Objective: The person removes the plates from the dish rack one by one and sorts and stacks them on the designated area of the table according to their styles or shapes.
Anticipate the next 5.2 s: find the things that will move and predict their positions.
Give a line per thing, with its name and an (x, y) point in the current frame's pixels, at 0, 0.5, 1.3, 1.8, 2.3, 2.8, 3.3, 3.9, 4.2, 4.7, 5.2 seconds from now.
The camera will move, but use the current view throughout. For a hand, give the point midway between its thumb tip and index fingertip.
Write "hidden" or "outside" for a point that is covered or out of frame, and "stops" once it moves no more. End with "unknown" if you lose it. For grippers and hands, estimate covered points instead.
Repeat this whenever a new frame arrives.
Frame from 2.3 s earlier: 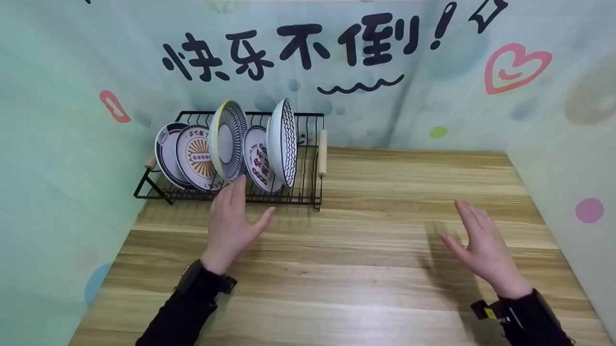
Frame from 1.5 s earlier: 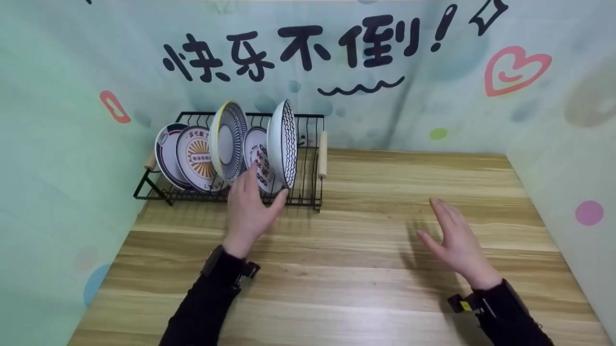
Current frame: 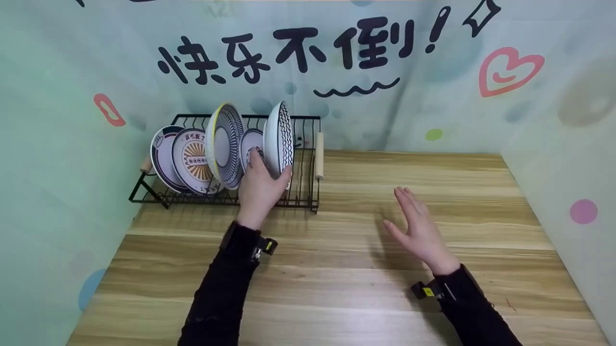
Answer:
large white plate with black wavy border: (279, 143) (279, 143) (279, 144) (274, 144) (270, 136) (275, 135) (293, 149) (316, 165) (325, 170) (336, 178) (344, 181)
left hand: (271, 151) (274, 152) (273, 157) (260, 156) (251, 155) (252, 155) (269, 167) (288, 180) (295, 181) (305, 184) (312, 188)
right hand: (390, 199) (385, 199) (367, 196) (365, 194) (365, 186) (370, 179) (374, 173) (371, 175) (370, 176) (370, 183) (378, 186)

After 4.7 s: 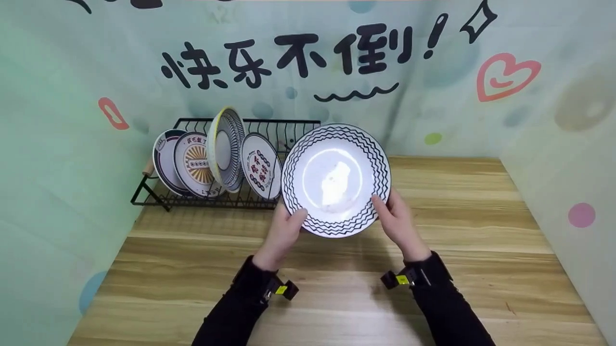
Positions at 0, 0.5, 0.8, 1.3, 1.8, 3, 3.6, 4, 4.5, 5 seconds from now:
large white plate with black wavy border: (336, 181) (344, 184) (350, 185) (366, 182) (383, 186) (418, 193) (437, 192) (446, 195) (457, 197) (462, 199)
left hand: (305, 187) (312, 191) (321, 191) (319, 196) (310, 197) (279, 201) (259, 195) (250, 187) (235, 181) (224, 174)
right hand: (370, 186) (378, 189) (385, 190) (400, 191) (415, 196) (447, 204) (463, 205) (476, 207) (481, 211) (488, 213)

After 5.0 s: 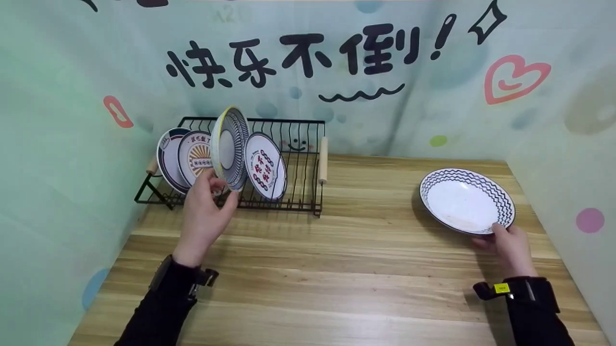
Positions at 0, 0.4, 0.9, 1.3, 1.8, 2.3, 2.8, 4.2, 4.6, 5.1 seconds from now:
left hand: (227, 174) (220, 170) (218, 169) (215, 167) (216, 164) (216, 159) (216, 157) (217, 151) stops
right hand: (493, 217) (494, 218) (490, 217) (495, 223) (511, 221) (509, 211) (495, 207) (463, 205) (451, 204) (442, 204)

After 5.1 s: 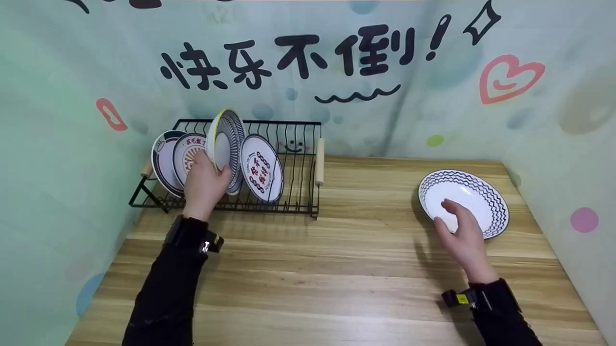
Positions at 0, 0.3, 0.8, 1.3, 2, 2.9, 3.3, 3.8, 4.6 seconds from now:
large yellow-rimmed plate with blue stripes: (225, 151) (225, 151) (225, 151) (223, 150) (202, 135) (189, 124) (205, 133) (227, 145) (262, 156)
left hand: (216, 155) (214, 157) (211, 158) (205, 156) (179, 148) (168, 143) (185, 147) (203, 154) (235, 163)
right hand: (439, 204) (434, 204) (425, 200) (419, 199) (414, 198) (401, 194) (398, 195) (391, 196) (387, 196)

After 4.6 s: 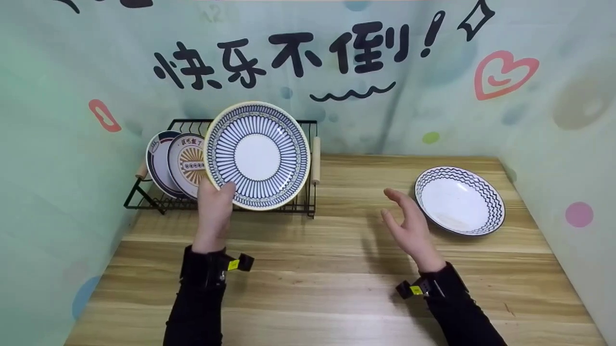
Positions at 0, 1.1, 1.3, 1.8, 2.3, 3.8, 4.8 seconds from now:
large yellow-rimmed plate with blue stripes: (257, 156) (297, 172) (303, 175) (316, 183) (332, 192) (348, 202) (366, 196)
left hand: (230, 163) (266, 172) (272, 175) (283, 179) (298, 186) (318, 198) (316, 194)
right hand: (384, 194) (387, 187) (388, 189) (385, 190) (381, 190) (390, 197) (408, 185)

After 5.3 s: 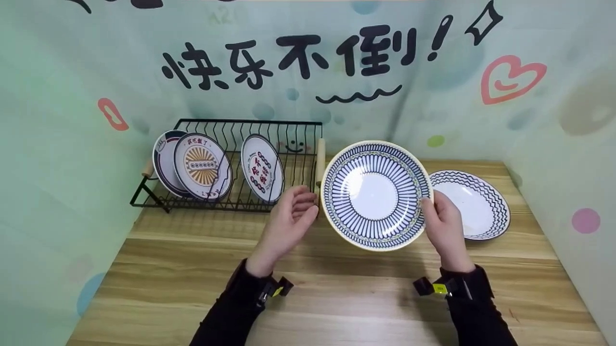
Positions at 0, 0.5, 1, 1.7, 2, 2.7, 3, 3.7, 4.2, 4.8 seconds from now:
large yellow-rimmed plate with blue stripes: (376, 195) (383, 193) (388, 191) (395, 191) (401, 192) (421, 195) (432, 196) (452, 199) (464, 202) (472, 205)
left hand: (311, 190) (295, 181) (283, 175) (269, 171) (262, 169) (250, 168) (249, 166) (247, 159) (247, 155) (246, 154)
right hand: (419, 188) (423, 187) (428, 186) (434, 189) (439, 191) (459, 200) (469, 204) (489, 208) (499, 212) (508, 215)

